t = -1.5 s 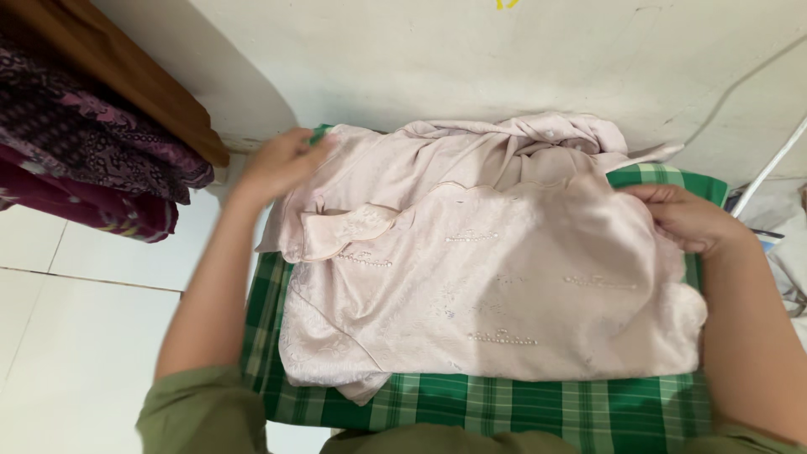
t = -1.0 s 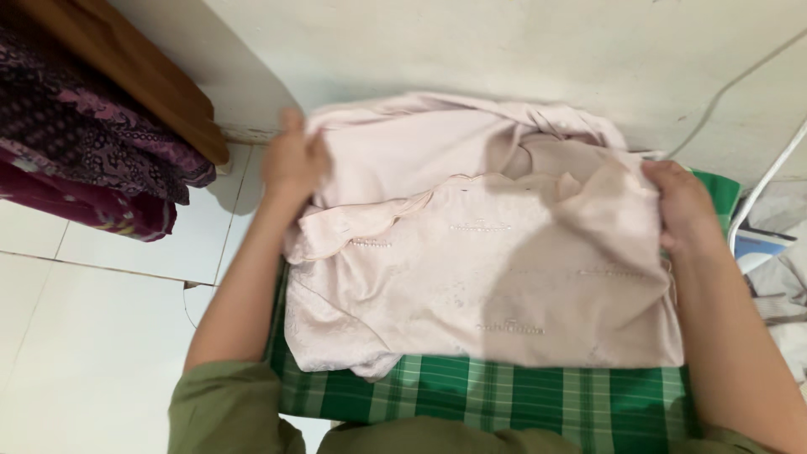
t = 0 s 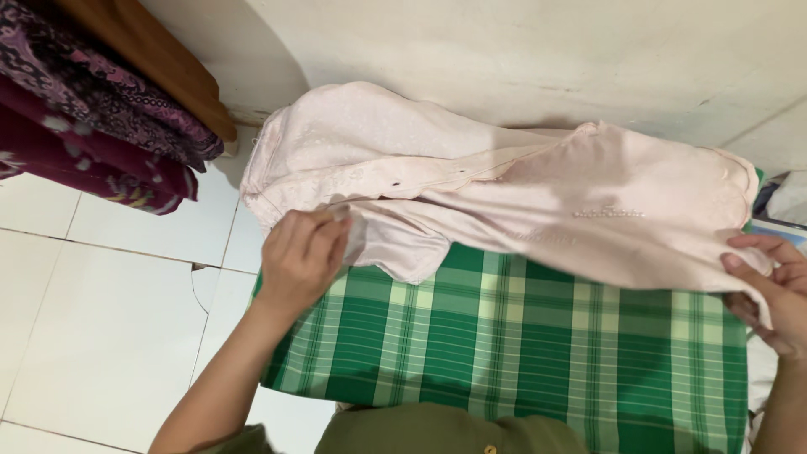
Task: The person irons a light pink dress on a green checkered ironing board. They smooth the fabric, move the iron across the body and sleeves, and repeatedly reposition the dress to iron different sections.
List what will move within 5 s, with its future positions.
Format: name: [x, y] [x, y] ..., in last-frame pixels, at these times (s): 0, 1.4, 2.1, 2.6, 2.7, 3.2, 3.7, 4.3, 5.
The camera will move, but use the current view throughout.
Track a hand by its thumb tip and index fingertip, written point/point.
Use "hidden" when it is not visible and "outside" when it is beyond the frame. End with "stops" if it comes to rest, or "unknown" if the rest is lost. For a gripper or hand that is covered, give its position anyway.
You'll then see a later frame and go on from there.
light pink dress: [492, 202] [495, 204] [480, 221] [479, 226] [478, 228] [461, 227] [462, 235] [475, 259] [484, 255]
left hand: [356, 238]/[346, 232] [303, 253]/[302, 242] [271, 344]/[260, 352] [319, 295]/[311, 254] [303, 295]/[300, 256] [310, 317]/[296, 267] [290, 344]/[299, 346] [275, 271]/[266, 225] [282, 257]/[292, 213]
right hand: [721, 264]/[724, 257] [696, 263]/[700, 255] [699, 282]/[703, 252] [712, 332]/[723, 271] [713, 313]/[725, 271] [668, 309]/[680, 277] [694, 329]/[699, 320] [722, 252]/[712, 238] [751, 152]/[766, 153]

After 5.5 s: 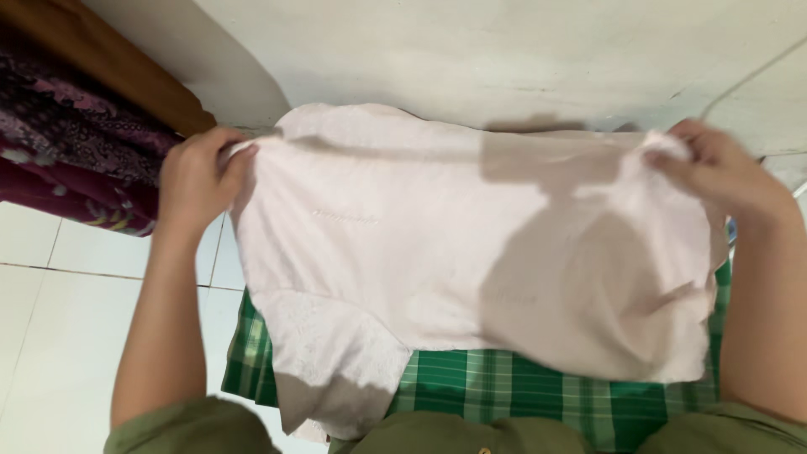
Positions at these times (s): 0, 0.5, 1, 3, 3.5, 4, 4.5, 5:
blue and white iron: [758, 226] [758, 226] [758, 226] [798, 282] [624, 329] [544, 330] [514, 333] [714, 366]
left hand: [252, 152]/[246, 142] [273, 156]/[267, 151] [378, 241]/[378, 226] [458, 354]/[445, 323] [396, 357]/[395, 350] [396, 350]/[388, 345] [397, 350]/[387, 347] [426, 364]/[415, 344]
right hand: [644, 163]/[656, 153] [688, 167]/[724, 136] [696, 302]/[752, 234] [750, 353]/[752, 308] [582, 347]/[603, 315] [515, 357]/[524, 325] [474, 355]/[493, 331] [671, 339]/[726, 340]

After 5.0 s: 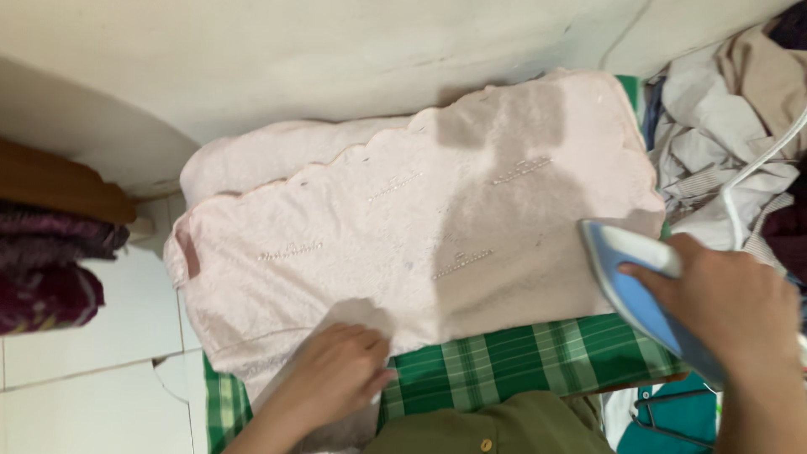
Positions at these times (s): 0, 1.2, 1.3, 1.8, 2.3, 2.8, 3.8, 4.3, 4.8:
light pink dress: [416, 233] [416, 233] [416, 233] [416, 233] [416, 233] [419, 233] [413, 227] [396, 233] [391, 236]
blue and white iron: [649, 290] [632, 116] [622, 101] [403, 246] [340, 278] [253, 315] [269, 206] [227, 217] [206, 229]
left hand: [398, 376]/[383, 359] [522, 370]/[548, 299] [518, 373]/[544, 302] [244, 284]/[241, 285] [176, 302]/[171, 302] [204, 367]/[209, 394] [161, 272]/[125, 257] [139, 225]/[153, 234] [134, 228]/[140, 236]
right hand: [615, 272]/[662, 256] [593, 94]/[637, 73] [580, 86]/[623, 62] [390, 288]/[377, 250] [317, 311]/[326, 274] [236, 344]/[240, 309] [249, 240]/[250, 193] [209, 241]/[203, 203] [199, 259]/[182, 225]

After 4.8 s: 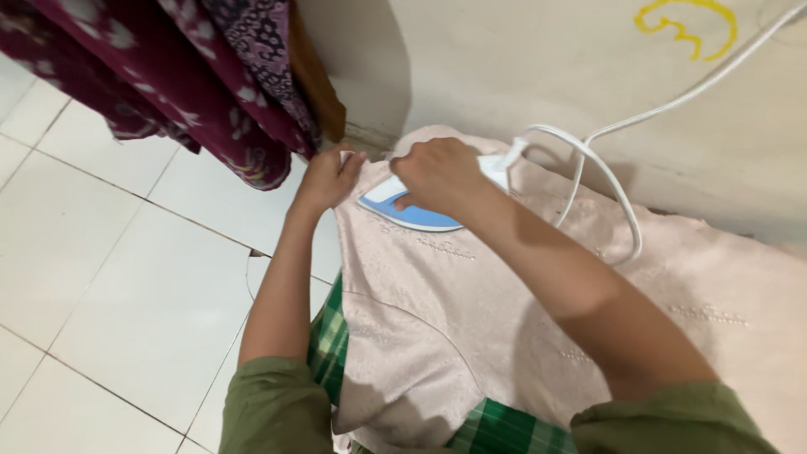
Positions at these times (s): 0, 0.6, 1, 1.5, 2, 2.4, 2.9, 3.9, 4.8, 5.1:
light pink dress: [523, 290] [536, 295] [534, 297] [535, 297] [531, 299] [539, 302] [554, 303] stops
blue and white iron: [431, 195] [508, 203] [583, 212] [539, 209] [672, 232] [717, 257] [561, 298] [606, 322] [738, 415] [745, 431]
left hand: [363, 153]/[356, 160] [373, 163]/[359, 166] [368, 165]/[354, 166] [371, 162]/[356, 170] [367, 167]/[352, 169] [366, 168]/[350, 159] [411, 223]/[411, 185] stops
right hand: [405, 212]/[414, 179] [478, 211]/[490, 182] [547, 220]/[560, 184] [513, 218]/[532, 190] [634, 233]/[656, 200] [681, 258]/[704, 225] [522, 311]/[538, 283] [565, 309]/[602, 294] [709, 399]/[753, 397] [721, 403]/[778, 416]

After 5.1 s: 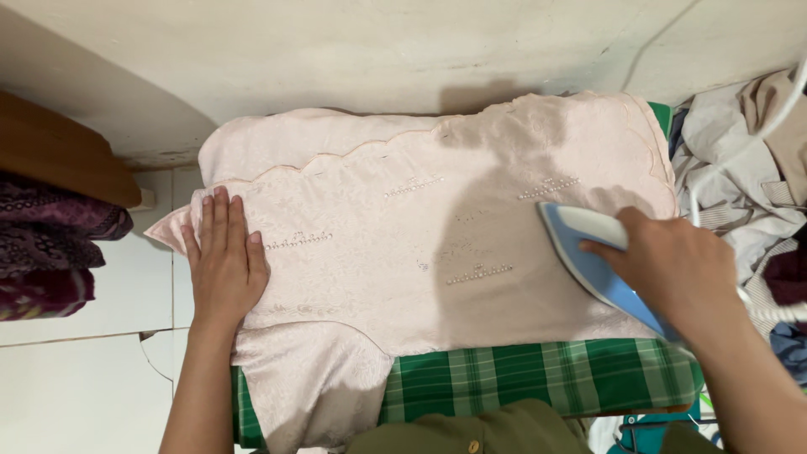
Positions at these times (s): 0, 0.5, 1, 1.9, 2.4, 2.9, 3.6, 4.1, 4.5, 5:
light pink dress: [431, 237] [431, 237] [431, 237] [431, 237] [427, 236] [435, 252] [434, 255] [430, 253] [426, 253] [412, 249]
blue and white iron: [612, 262] [667, 213] [524, 131] [710, 177] [790, 165] [653, 149] [499, 235] [480, 193] [424, 265] [363, 275]
left hand: [253, 236]/[233, 198] [250, 232]/[229, 194] [244, 231]/[225, 193] [306, 204]/[290, 174] [531, 208]/[539, 174] [519, 362]/[534, 318] [360, 351]/[351, 332] [349, 428]/[335, 379] [279, 314]/[255, 306] [222, 289]/[158, 290]
right hand: [586, 250]/[630, 235] [636, 198]/[690, 172] [503, 170]/[499, 134] [682, 148]/[748, 141] [774, 141]/[764, 137] [655, 189]/[678, 155] [464, 256]/[471, 220] [441, 196]/[459, 162] [393, 285]/[401, 252] [334, 296]/[340, 262]

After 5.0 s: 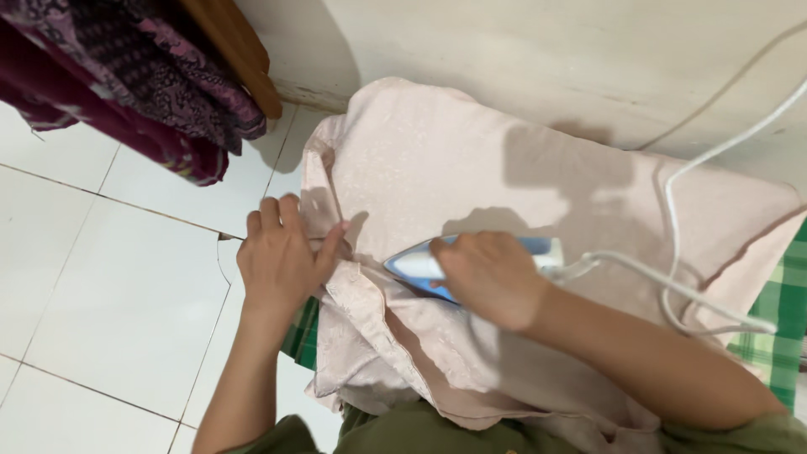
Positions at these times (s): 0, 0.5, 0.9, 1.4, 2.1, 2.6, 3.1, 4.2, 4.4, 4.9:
blue and white iron: [469, 265] [437, 198] [422, 193] [673, 197] [627, 256] [527, 270] [668, 310] [719, 340] [745, 322] outside
left hand: [341, 229]/[292, 209] [291, 214]/[285, 214] [307, 217]/[289, 202] [307, 215]/[294, 204] [320, 213]/[294, 198] [346, 262]/[297, 207] [337, 264]/[329, 227] [525, 394]/[551, 386] [525, 395]/[555, 387] [519, 395]/[559, 386]
right hand: [437, 274]/[451, 245] [408, 200]/[423, 175] [395, 189]/[415, 169] [640, 171]/[692, 165] [593, 235]/[619, 211] [492, 283]/[495, 256] [644, 322]/[659, 288] [715, 363]/[685, 323] [720, 350]/[704, 309] [783, 269]/outside

